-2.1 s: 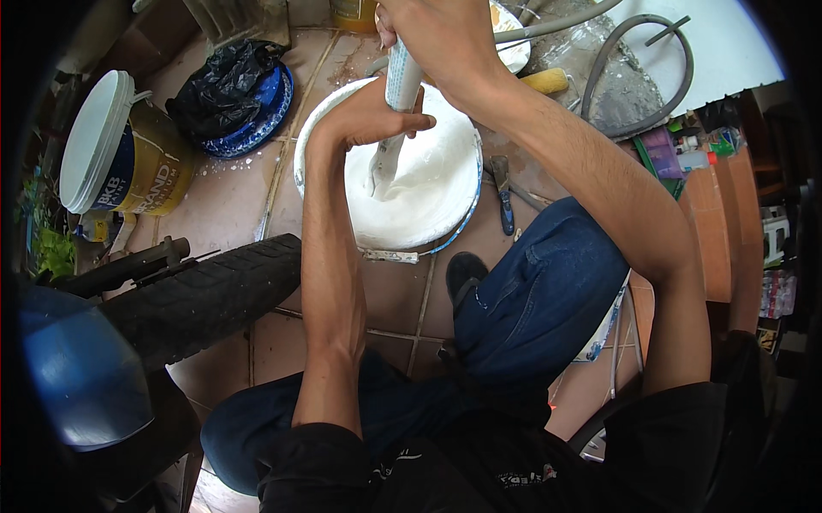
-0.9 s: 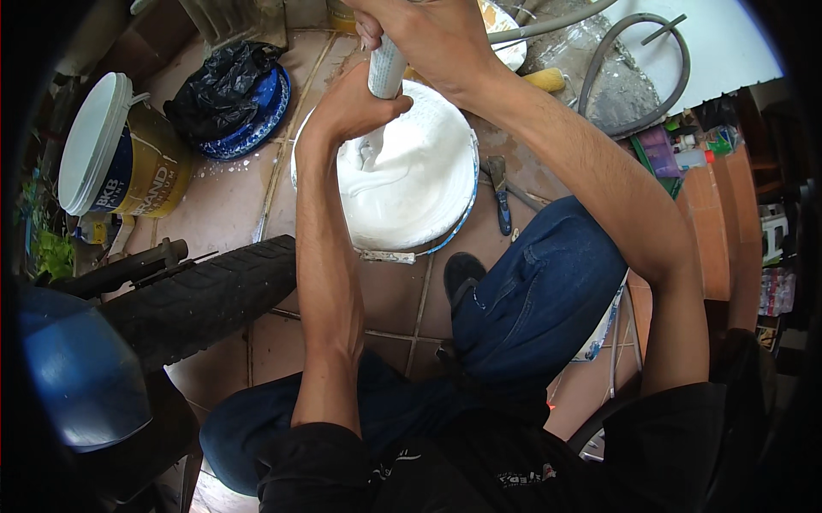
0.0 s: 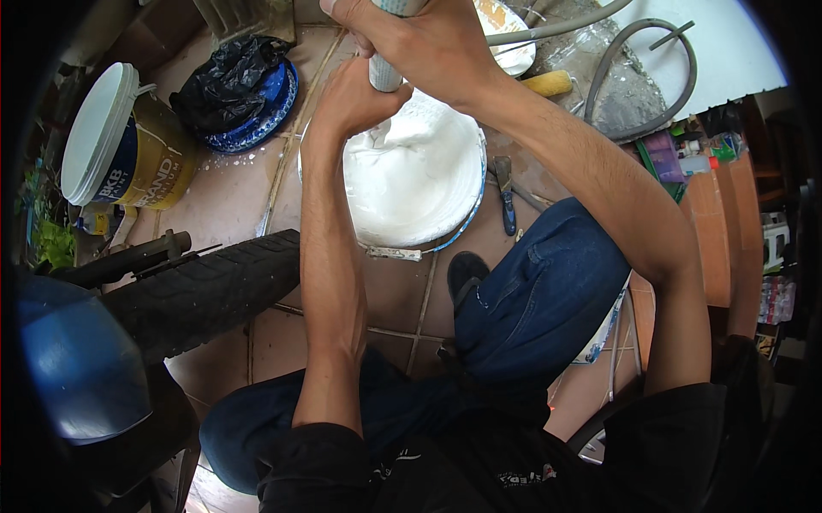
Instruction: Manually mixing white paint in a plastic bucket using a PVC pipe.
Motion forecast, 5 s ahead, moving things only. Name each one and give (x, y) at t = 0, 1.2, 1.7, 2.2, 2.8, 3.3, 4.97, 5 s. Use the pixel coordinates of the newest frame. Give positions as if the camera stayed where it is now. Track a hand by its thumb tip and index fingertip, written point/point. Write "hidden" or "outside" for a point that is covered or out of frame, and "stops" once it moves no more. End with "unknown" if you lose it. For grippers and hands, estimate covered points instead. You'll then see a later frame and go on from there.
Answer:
white PVC pipe: (385, 74) (397, 83) (404, 79) (406, 86) (390, 69) (417, 86) (434, 74) (432, 74)
left hand: (405, 86)/(389, 65) (413, 122)/(399, 99) (435, 82)/(421, 59) (419, 121)/(403, 95) (404, 80)/(385, 70) (443, 103)/(431, 69) (448, 99)/(431, 68) (453, 94)/(435, 62)
right hand: outside/(350, 13) outside/(369, 15) (345, 3)/(361, 1) outside/(374, 12) outside/(363, 17) outside outside outside

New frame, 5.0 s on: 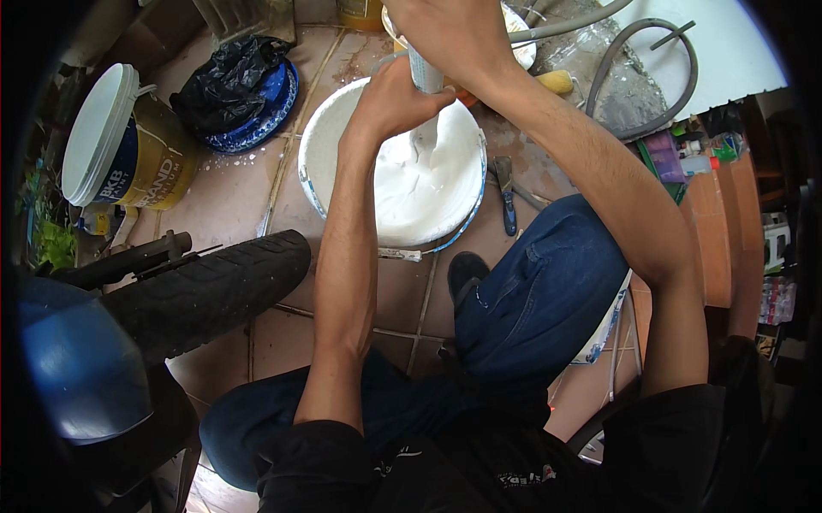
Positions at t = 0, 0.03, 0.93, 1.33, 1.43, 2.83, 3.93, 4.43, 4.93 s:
white PVC pipe: (428, 76) (426, 75) (413, 73) (387, 74) (400, 79) (383, 67) (391, 76) (398, 67) (402, 82)
left hand: (443, 100)/(426, 69) (448, 95)/(430, 63) (442, 81)/(422, 61) (398, 106)/(382, 88) (409, 119)/(394, 101) (401, 81)/(388, 61) (403, 116)/(387, 98) (423, 81)/(401, 64) (414, 124)/(398, 99)
right hand: outside outside outside outside/(363, 8) outside/(374, 6) outside/(357, 9) outside/(363, 13) outside outside/(368, 11)

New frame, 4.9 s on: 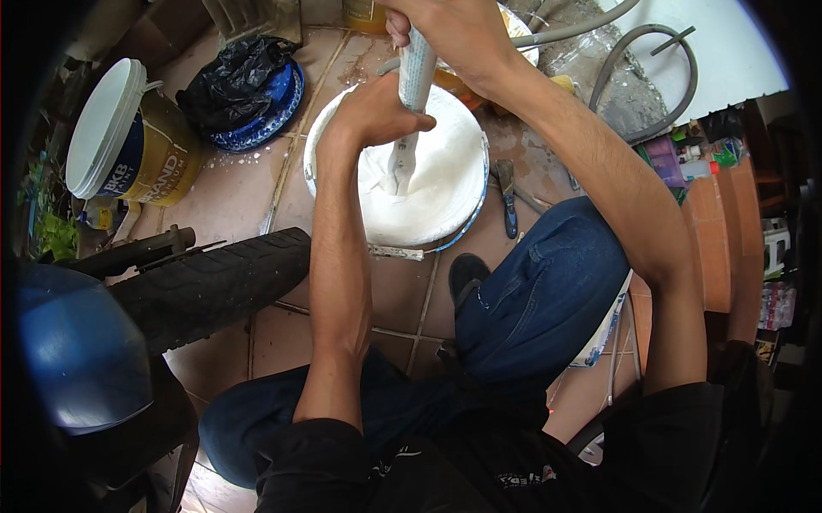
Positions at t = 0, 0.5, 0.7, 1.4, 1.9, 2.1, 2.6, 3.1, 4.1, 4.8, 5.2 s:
white PVC pipe: (415, 82) (396, 71) (391, 74) (396, 66) (427, 76) (418, 70) (413, 78) (401, 60) (396, 73) (392, 69) (410, 68)
left hand: (424, 124)/(409, 99) (412, 86)/(393, 76) (397, 104)/(382, 88) (413, 85)/(387, 67) (443, 109)/(420, 90) (436, 86)/(415, 69) (418, 118)/(397, 98) (412, 78)/(387, 69) (403, 106)/(383, 89) (404, 101)/(386, 80) (415, 108)/(397, 92)
right hand: outside/(387, 11) outside/(371, 15) outside/(370, 17) outside/(380, 6) outside/(396, 6) outside/(386, 3) outside/(394, 4) outside outside/(383, 11) outside/(379, 16) outside

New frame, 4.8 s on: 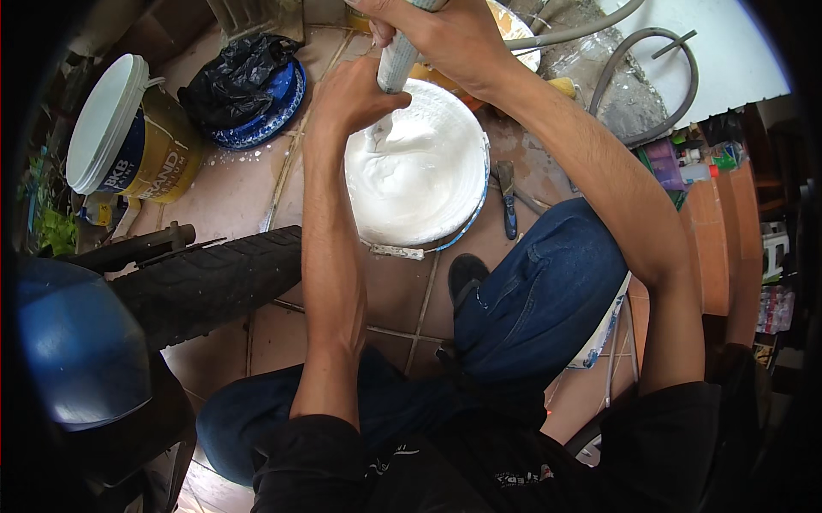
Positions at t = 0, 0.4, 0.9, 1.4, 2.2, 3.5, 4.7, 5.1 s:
white PVC pipe: (394, 69) (413, 68) (416, 55) (425, 70) (414, 66) (419, 57) (422, 68) (415, 90)
left hand: (406, 101)/(388, 80) (417, 108)/(399, 92) (435, 79)/(401, 64) (448, 93)/(417, 74) (424, 99)/(397, 77) (432, 87)/(409, 67) (441, 79)/(410, 61) (426, 127)/(409, 97)
right hand: outside/(383, 16) outside outside outside outside outside outside outside/(380, 11)

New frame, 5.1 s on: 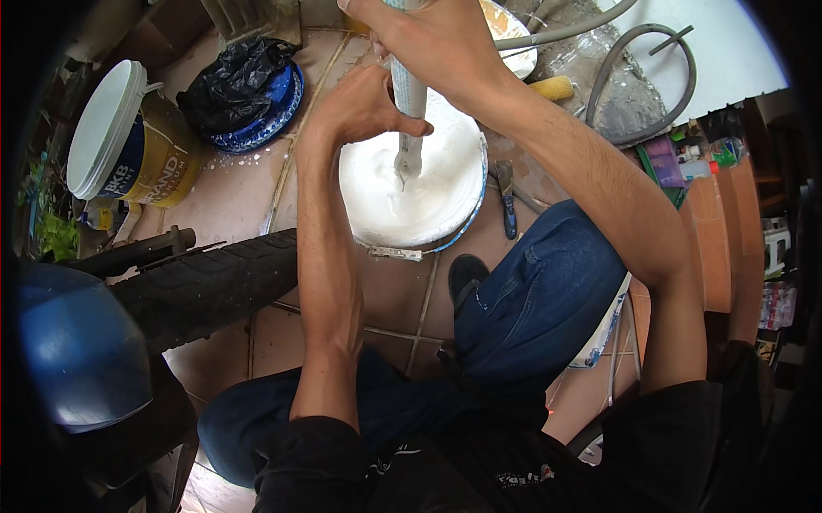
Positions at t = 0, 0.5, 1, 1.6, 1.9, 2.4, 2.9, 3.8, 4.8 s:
white PVC pipe: (410, 92) (412, 58) (412, 84) (440, 64) (421, 82) (420, 57) (421, 74) (415, 85) (417, 77)
left hand: (422, 129)/(405, 99) (429, 87)/(400, 68) (421, 121)/(404, 93) (464, 76)/(440, 66) (445, 113)/(433, 119) (438, 70)/(425, 67) (443, 125)/(431, 120) (436, 116)/(427, 90) (428, 118)/(417, 93)
right hand: outside/(371, 14) outside outside/(384, 3) outside outside/(398, 24) outside/(417, 5) outside/(402, 26) outside/(383, 22) outside/(396, 21)

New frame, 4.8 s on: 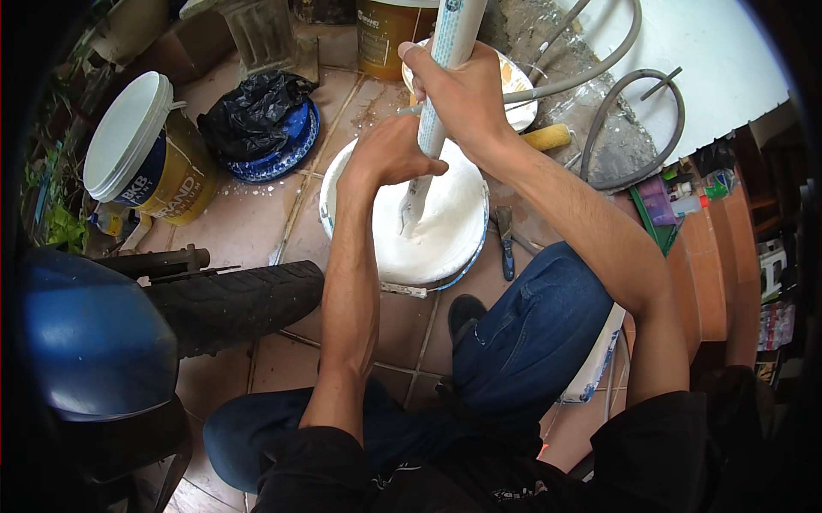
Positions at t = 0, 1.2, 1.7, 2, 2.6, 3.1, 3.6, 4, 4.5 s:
white PVC pipe: (433, 128) (433, 117) (442, 124) (428, 132) (436, 121) (425, 128) (445, 126) (426, 108) (408, 130)
left hand: (439, 166)/(430, 142) (436, 158)/(420, 131) (459, 149)/(435, 120) (427, 173)/(417, 135) (450, 138)/(431, 117) (427, 168)/(412, 141) (474, 141)/(443, 121) (451, 125)/(424, 113) (408, 159)/(392, 134)
right hand: (406, 51)/(418, 78) (414, 39)/(428, 70) (401, 52)/(416, 75) (392, 61)/(409, 83) (400, 57)/(421, 78) (400, 48)/(409, 81) (415, 44)/(429, 67) (404, 44)/(419, 67) (374, 78)/(387, 94)

